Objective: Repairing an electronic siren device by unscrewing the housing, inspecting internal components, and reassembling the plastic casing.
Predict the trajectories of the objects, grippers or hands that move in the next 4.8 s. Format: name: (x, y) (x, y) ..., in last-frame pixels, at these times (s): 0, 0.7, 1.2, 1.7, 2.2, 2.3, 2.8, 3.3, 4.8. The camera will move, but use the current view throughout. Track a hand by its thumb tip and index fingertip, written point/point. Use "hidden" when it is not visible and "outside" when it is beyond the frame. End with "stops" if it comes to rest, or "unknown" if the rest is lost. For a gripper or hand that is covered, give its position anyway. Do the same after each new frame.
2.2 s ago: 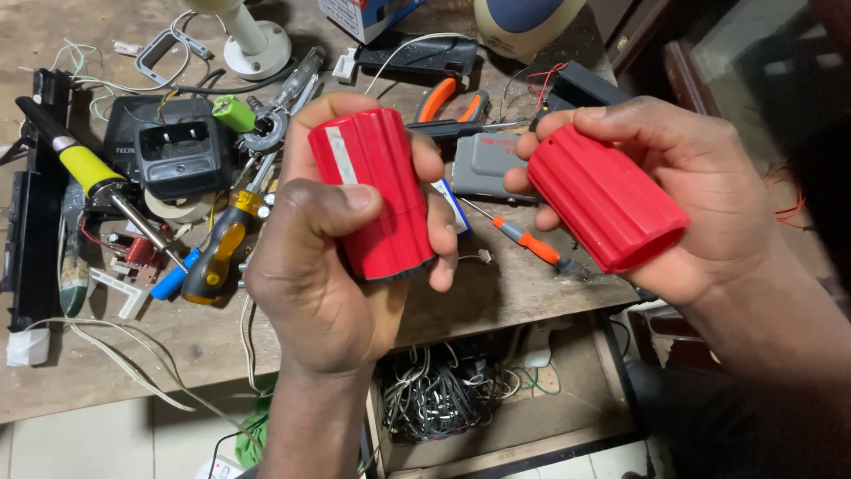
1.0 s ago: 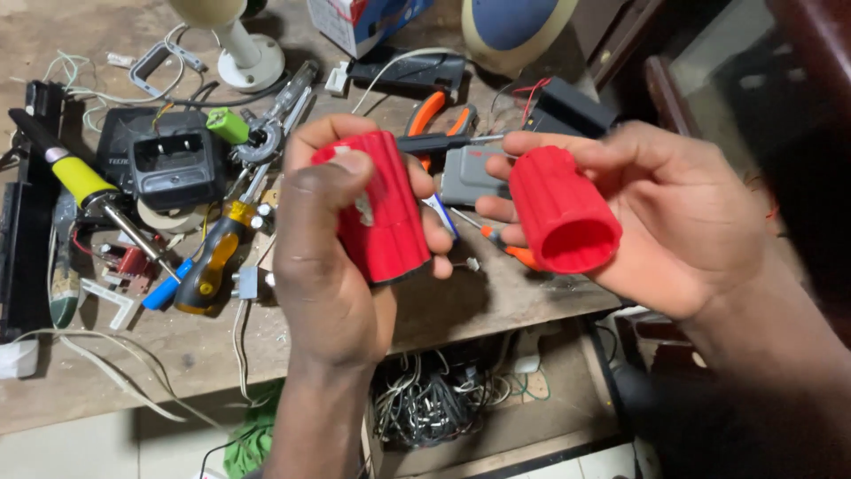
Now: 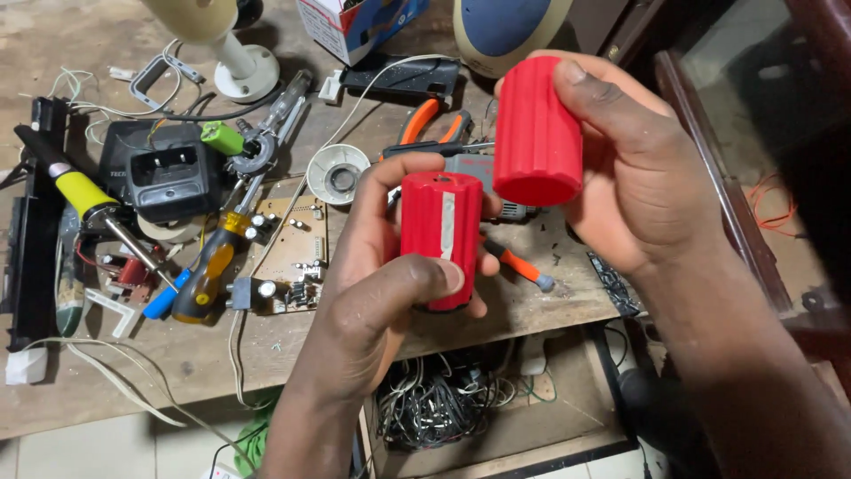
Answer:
red ribbed casing with silver strip: (440, 239) (449, 241) (454, 241) (442, 234) (436, 245) (433, 249) (408, 246) (396, 219) (389, 209)
red ribbed rubber sleeve: (539, 130) (511, 115) (512, 129) (484, 117) (507, 102) (506, 104) (505, 106) (503, 110) (479, 105)
left hand: (450, 281)/(441, 168) (470, 277)/(455, 175) (485, 273)/(450, 183) (473, 261)/(432, 150) (440, 231)/(453, 180) (433, 236)/(450, 185) (400, 216)/(424, 179) (377, 215)/(400, 149) (348, 161)/(372, 175)
right hand: (563, 77)/(532, 70) (574, 76)/(563, 68) (576, 87)/(556, 77) (515, 158)/(500, 55) (534, 129)/(531, 48) (532, 131)/(524, 53) (534, 130)/(522, 57) (531, 134)/(516, 63) (489, 193)/(511, 35)

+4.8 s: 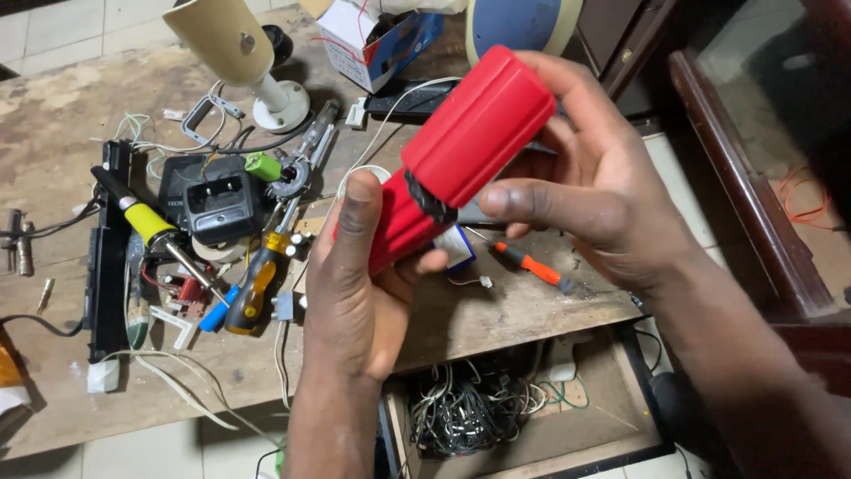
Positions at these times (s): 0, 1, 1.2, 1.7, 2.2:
red ribbed casing with silver strip: (403, 224) (436, 230) (438, 238) (435, 248) (415, 237)
red ribbed rubber sleeve: (479, 126) (515, 138) (520, 141) (491, 170) (467, 163)
left hand: (363, 183)/(387, 194) (449, 225)/(452, 189) (460, 235)/(465, 197) (501, 241)/(451, 187) (471, 219)/(448, 203)
right hand: (491, 205)/(506, 61) (503, 203)/(521, 58) (504, 203)/(521, 57) (480, 195)/(481, 106) (473, 190)/(480, 99)

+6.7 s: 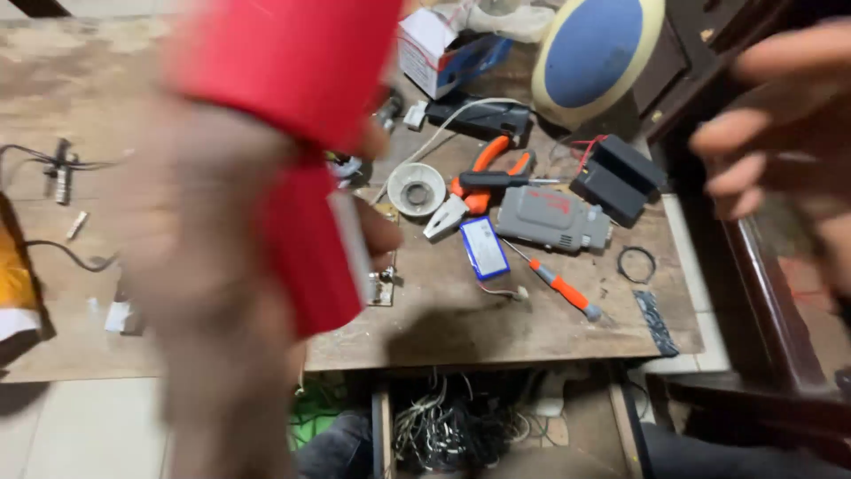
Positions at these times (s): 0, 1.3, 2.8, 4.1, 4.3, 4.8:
red ribbed casing with silver strip: (312, 239) (505, 266) (462, 251) (486, 271) (483, 264) (494, 269)
red ribbed rubber sleeve: (293, 60) (538, 179) (529, 175) (551, 164) (553, 166) (546, 176)
left hand: (292, 134)/(315, 83) (540, 291)/(501, 221) (457, 234)/(480, 221) (486, 200)/(522, 215) (465, 193)/(511, 208) (485, 196)/(517, 208)
right hand: outside/(748, 58) (569, 179)/(579, 180) (566, 202)/(535, 136) (571, 180)/(551, 124) (570, 181)/(553, 127) (551, 201)/(551, 129)

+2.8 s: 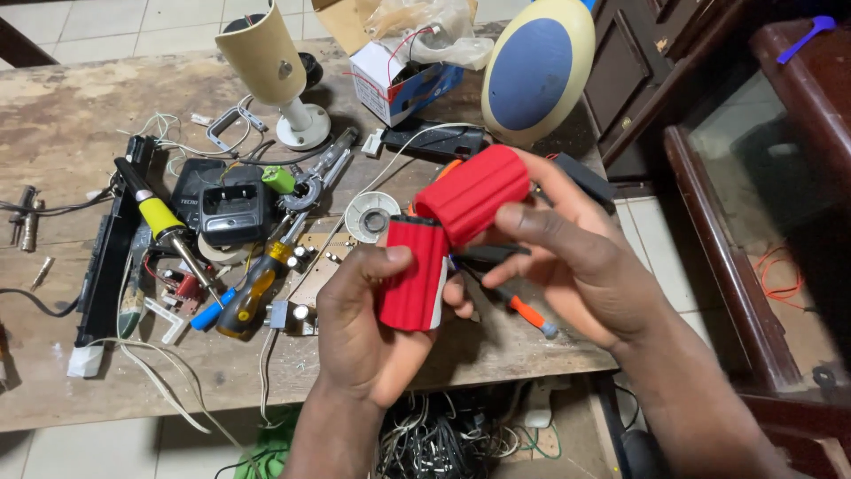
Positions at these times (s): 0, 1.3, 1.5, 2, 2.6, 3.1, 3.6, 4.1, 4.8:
red ribbed casing with silver strip: (414, 273) (440, 290) (439, 282) (449, 288) (449, 293) (462, 297) (451, 295) (452, 297) (446, 264)
red ribbed rubber sleeve: (473, 194) (497, 182) (499, 183) (493, 194) (455, 201) (465, 205) (454, 209) (458, 205) (455, 196)
left hand: (405, 257)/(432, 241) (432, 221)/(476, 232) (415, 214)/(466, 225) (430, 218)/(471, 225) (442, 217)/(457, 245) (466, 238)/(454, 268) (415, 235)/(438, 227) (415, 234)/(440, 217) (395, 227)/(415, 214)
right hand: (503, 222)/(483, 154) (512, 198)/(498, 142) (511, 199)/(501, 144) (494, 219)/(498, 146) (465, 259)/(476, 232) (486, 231)/(483, 225) (500, 264)/(480, 254) (505, 278)/(480, 259) (498, 250)/(492, 245)

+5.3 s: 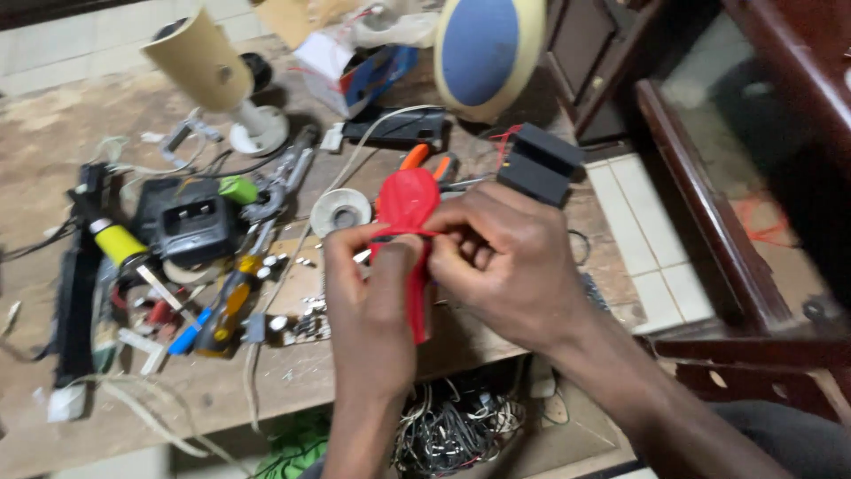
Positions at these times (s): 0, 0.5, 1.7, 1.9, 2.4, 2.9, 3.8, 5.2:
red ribbed casing with silver strip: (416, 293) (412, 285) (405, 297) (419, 304) (411, 311) (414, 310) (410, 292) (406, 281)
red ribbed rubber sleeve: (407, 202) (388, 186) (412, 204) (417, 212) (416, 224) (424, 208) (410, 211) (419, 197)
left hand: (404, 240)/(392, 236) (403, 223)/(368, 224) (396, 224)/(376, 248) (415, 242)/(387, 246) (410, 241)/(396, 257) (397, 250)/(380, 230) (352, 239)/(374, 250) (365, 235)/(382, 236)
right hand: (445, 237)/(426, 237) (441, 222)/(424, 227) (433, 250)/(439, 250) (431, 251)/(452, 234) (446, 246)/(447, 231) (434, 245)/(424, 249) (463, 253)/(455, 247) (463, 246)/(445, 259)

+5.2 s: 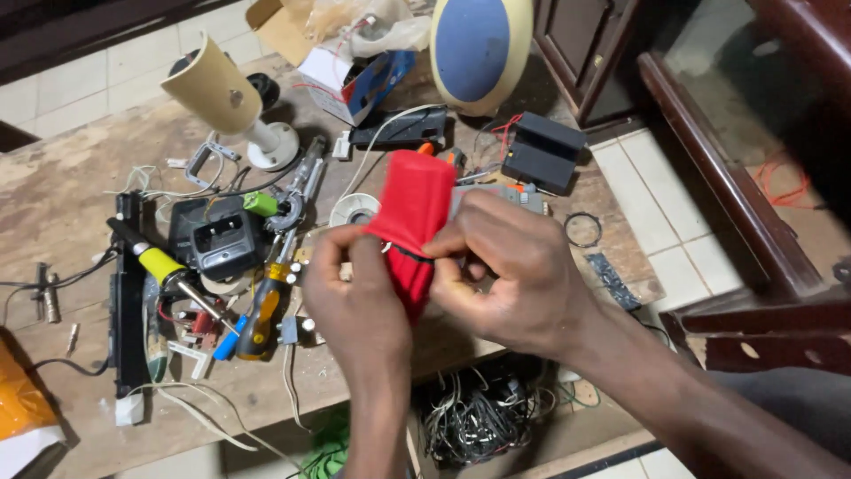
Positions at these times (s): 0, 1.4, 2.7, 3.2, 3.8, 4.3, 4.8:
red ribbed casing with silver strip: (410, 282) (420, 289) (410, 260) (410, 264) (398, 289) (411, 286) (425, 303)
red ribbed rubber sleeve: (414, 201) (407, 208) (323, 206) (327, 218) (329, 227) (360, 231) (415, 230)
left hand: (367, 242)/(383, 241) (389, 218)/(403, 233) (357, 219)/(396, 206) (379, 221)/(400, 208) (387, 223)/(390, 226) (353, 217)/(393, 230) (405, 227)/(430, 248)
right hand: (457, 245)/(441, 259) (439, 255)/(429, 253) (420, 316)/(394, 263) (420, 306)/(407, 220) (418, 319)/(410, 257) (433, 306)/(411, 246) (450, 279)/(449, 269)

